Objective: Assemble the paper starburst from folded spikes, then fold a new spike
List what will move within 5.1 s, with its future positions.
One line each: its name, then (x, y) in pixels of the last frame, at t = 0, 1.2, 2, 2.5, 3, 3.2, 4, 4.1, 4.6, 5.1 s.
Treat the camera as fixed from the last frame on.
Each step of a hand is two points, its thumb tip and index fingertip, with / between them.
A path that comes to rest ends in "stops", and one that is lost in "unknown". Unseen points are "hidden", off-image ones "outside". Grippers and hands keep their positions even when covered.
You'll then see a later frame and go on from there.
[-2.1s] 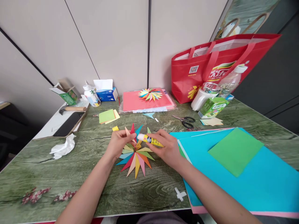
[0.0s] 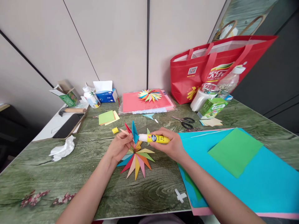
yellow glue stick: (154, 139) (165, 129) stops
small fan of pink, red and blue paper spikes: (131, 132) (126, 128) (126, 129) (132, 129) (134, 131) (134, 131) (136, 132) stops
light blue folded paper spike: (149, 116) (149, 116) (141, 113) (144, 126) (147, 128) (146, 129) (145, 133) stops
left hand: (135, 136)/(131, 138) (129, 130)/(127, 133) (131, 131)/(129, 136) (136, 134)/(135, 137) (139, 134)/(137, 139) (139, 134)/(137, 139) (141, 136)/(137, 141) stops
right hand: (151, 144)/(150, 136) (164, 130)/(167, 127) (144, 119)/(146, 119) (149, 131)/(152, 130) (151, 130)/(151, 131) (150, 132)/(150, 133) (145, 139)/(146, 138) stops

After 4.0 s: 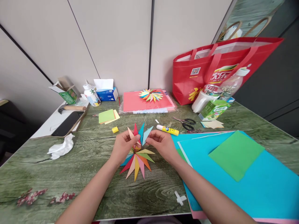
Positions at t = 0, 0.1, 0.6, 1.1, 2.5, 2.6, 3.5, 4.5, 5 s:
right hand: (146, 140)/(146, 138) (145, 139)/(146, 138) (145, 141)/(146, 138) (145, 139)/(145, 137) (144, 142)/(148, 138) (144, 141)/(147, 140) (144, 143)/(150, 143) (140, 144)/(143, 145) (141, 142)/(147, 148)

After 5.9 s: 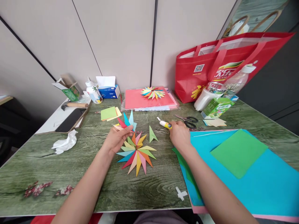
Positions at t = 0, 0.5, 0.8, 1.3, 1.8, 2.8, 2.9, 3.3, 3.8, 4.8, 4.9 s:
yellow glue stick: (168, 126) (151, 128) (151, 129) (152, 131) (154, 128) (154, 130) (154, 130) (154, 129) (156, 129) (160, 129) (159, 129)
small fan of pink, red and blue paper spikes: (126, 123) (127, 125) (129, 125) (128, 124) (129, 125) (132, 126) stops
light blue folded paper spike: (132, 119) (134, 121) (136, 122) (135, 120) (136, 122) (138, 124) (138, 124) (138, 122) (136, 121) (138, 122) (138, 123)
left hand: (134, 128)/(131, 131) (136, 129)/(132, 134) (136, 130)/(134, 135) (136, 129)/(132, 136) (137, 131)/(134, 136) (139, 132)/(137, 137) (139, 132)/(137, 137) (139, 131)/(137, 137) (137, 129)/(135, 133) (139, 130)/(135, 137) (139, 131)/(135, 138)
right hand: (171, 128)/(170, 123) (154, 132)/(150, 124) (155, 133)/(149, 126) (155, 132)/(149, 127) (156, 129)/(155, 126) (159, 125)/(155, 132) (159, 125)/(156, 132) (159, 124)/(159, 135) (159, 125)/(159, 133) (160, 128)/(161, 128) (159, 129)/(161, 129)

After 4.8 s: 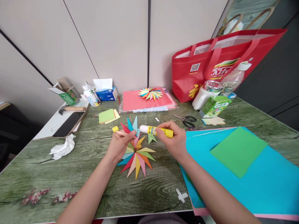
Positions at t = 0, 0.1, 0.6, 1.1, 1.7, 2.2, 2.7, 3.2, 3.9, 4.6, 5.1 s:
yellow glue stick: (156, 131) (156, 131) (152, 138) (155, 133) (163, 124) stops
small fan of pink, red and blue paper spikes: (129, 128) (130, 128) (130, 128) (130, 129) (125, 125) (121, 124) (132, 128) (137, 131) stops
light blue folded paper spike: (135, 124) (136, 125) (137, 125) (136, 127) (130, 122) (126, 120) (139, 126) (143, 128) stops
light green folded paper spike: (151, 138) (151, 138) (151, 138) (151, 138) (151, 138) (150, 135) (148, 131) stops
left hand: (136, 133)/(133, 139) (137, 133)/(133, 140) (137, 133)/(134, 139) (137, 135)/(135, 139) (132, 129)/(130, 134) (129, 127)/(127, 131) (139, 135)/(136, 141) (142, 137)/(138, 144) (142, 136)/(138, 144) (143, 137)/(138, 144) (145, 140)/(142, 145)
right hand: (158, 129)/(159, 130) (157, 130)/(159, 130) (152, 140)/(151, 138) (157, 129)/(158, 133) (164, 124)/(167, 125) (149, 139)/(152, 134) (147, 137)/(149, 134) (146, 138)/(147, 133) (145, 139)/(147, 135) (145, 139)/(149, 136) (145, 138)/(149, 138)

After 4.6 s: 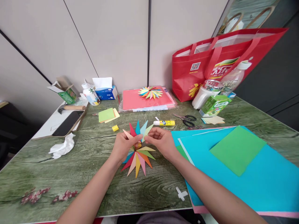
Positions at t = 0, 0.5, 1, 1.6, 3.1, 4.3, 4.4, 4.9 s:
small fan of pink, red and blue paper spikes: (138, 131) (138, 131) (140, 132) (140, 133) (150, 127) (153, 138) stops
light blue folded paper spike: (144, 128) (144, 128) (146, 129) (147, 130) (155, 124) (158, 139) stops
light green folded paper spike: (148, 130) (149, 130) (153, 130) (153, 133) (160, 128) (158, 144) stops
left hand: (143, 136)/(138, 143) (145, 139)/(142, 144) (146, 140)/(142, 145) (146, 142)/(143, 148) (135, 130)/(136, 129) (126, 146)/(132, 138) (128, 151)/(135, 140) (130, 155)/(137, 140)
right hand: (145, 138)/(148, 135) (145, 137)/(149, 137) (146, 136)/(150, 139) (145, 137)/(148, 140) (154, 128)/(158, 121) (166, 142)/(160, 141) (165, 135)/(156, 136) (163, 124)/(158, 120)

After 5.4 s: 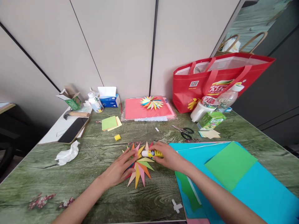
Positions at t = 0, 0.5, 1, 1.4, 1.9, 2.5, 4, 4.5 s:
yellow glue stick: (153, 154) (148, 157) (148, 153) (158, 142) (170, 137) (178, 145) stops
left hand: (133, 168)/(141, 157) (134, 170)/(140, 158) (134, 170)/(140, 158) (134, 171)/(140, 159) (129, 162)/(132, 155) (117, 150)/(118, 150) (128, 168)/(130, 163) (128, 168)/(129, 164)
right hand: (155, 156)/(149, 151) (150, 159)/(144, 154) (150, 157)/(144, 153) (160, 143)/(158, 140) (169, 141)/(169, 135) (136, 177)/(133, 159) (137, 175)/(131, 164) (136, 176)/(132, 165)

